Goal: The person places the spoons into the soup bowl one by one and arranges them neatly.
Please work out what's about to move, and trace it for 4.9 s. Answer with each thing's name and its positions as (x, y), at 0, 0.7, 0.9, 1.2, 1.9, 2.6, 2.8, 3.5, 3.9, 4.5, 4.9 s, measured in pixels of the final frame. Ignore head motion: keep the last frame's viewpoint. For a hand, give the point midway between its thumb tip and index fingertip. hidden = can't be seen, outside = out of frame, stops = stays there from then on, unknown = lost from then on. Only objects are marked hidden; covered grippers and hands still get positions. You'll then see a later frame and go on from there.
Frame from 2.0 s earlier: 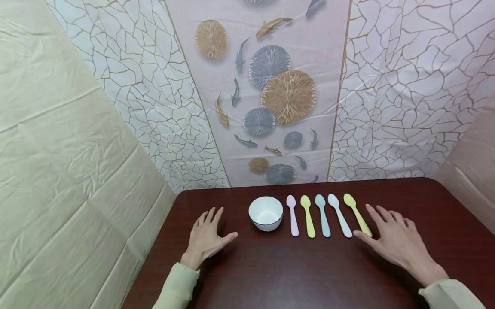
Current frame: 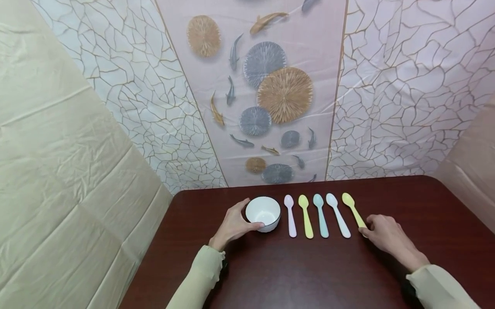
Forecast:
yellow plastic spoon: (356, 214) (354, 213) (353, 212) (353, 212) (354, 210) (349, 203) (344, 204) (332, 205) (325, 206) (314, 209) (307, 211)
right hand: (366, 228) (364, 228) (364, 229) (363, 229) (364, 224) (360, 213) (358, 213) (347, 212) (341, 212) (331, 215) (324, 215)

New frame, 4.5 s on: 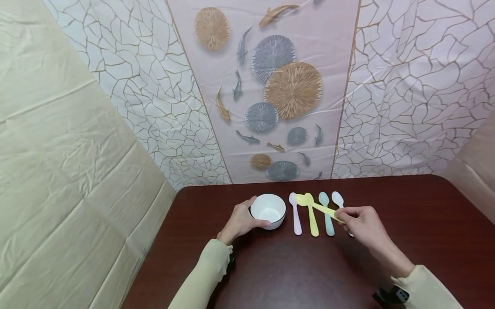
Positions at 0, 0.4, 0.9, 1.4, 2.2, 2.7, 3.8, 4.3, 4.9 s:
yellow plastic spoon: (321, 208) (314, 210) (307, 212) (299, 212) (292, 213) (287, 215) (282, 216) (279, 216) (278, 215)
right hand: (338, 213) (331, 214) (323, 215) (314, 213) (307, 213) (303, 215) (296, 214) (293, 213) (291, 214)

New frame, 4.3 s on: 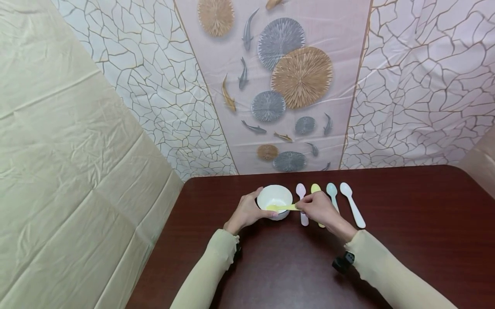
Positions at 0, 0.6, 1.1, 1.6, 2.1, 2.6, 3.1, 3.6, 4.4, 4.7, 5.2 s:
right hand: (301, 206) (298, 206) (298, 206) (299, 206) (303, 207) (308, 207) (319, 206) (337, 208) (354, 210) (358, 211) (363, 214)

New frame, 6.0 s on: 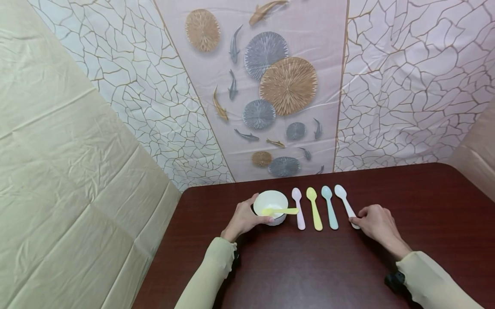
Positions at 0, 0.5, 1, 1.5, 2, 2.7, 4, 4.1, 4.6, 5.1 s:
white plastic spoon: (347, 206) (347, 207) (347, 207) (347, 207) (347, 207) (350, 207) (348, 202) (347, 201) (343, 199) (336, 198)
right hand: (358, 218) (358, 218) (358, 220) (357, 220) (357, 220) (360, 218) (360, 209) (360, 208) (357, 205) (352, 203)

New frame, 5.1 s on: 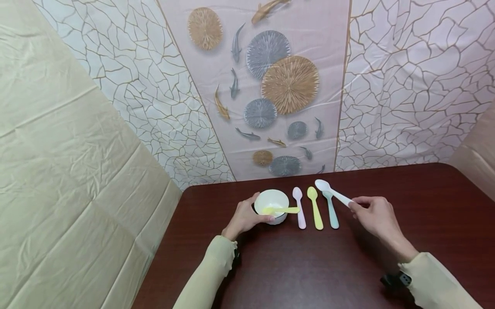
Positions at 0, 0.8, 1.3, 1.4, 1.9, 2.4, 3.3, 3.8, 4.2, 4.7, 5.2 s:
white plastic spoon: (339, 197) (324, 198) (316, 199) (315, 199) (310, 201) (304, 201) (293, 205) (288, 206) (286, 206) stops
right hand: (353, 202) (343, 202) (335, 201) (334, 201) (328, 202) (323, 202) (313, 204) (306, 205) (302, 204) (298, 206) (294, 208)

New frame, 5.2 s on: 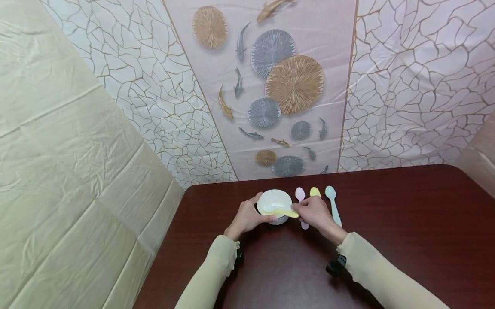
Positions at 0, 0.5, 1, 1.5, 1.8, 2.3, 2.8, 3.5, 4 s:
right hand: (297, 208) (302, 207) (311, 203) (323, 205) (328, 209) (337, 213) (342, 215) (340, 220) (341, 222)

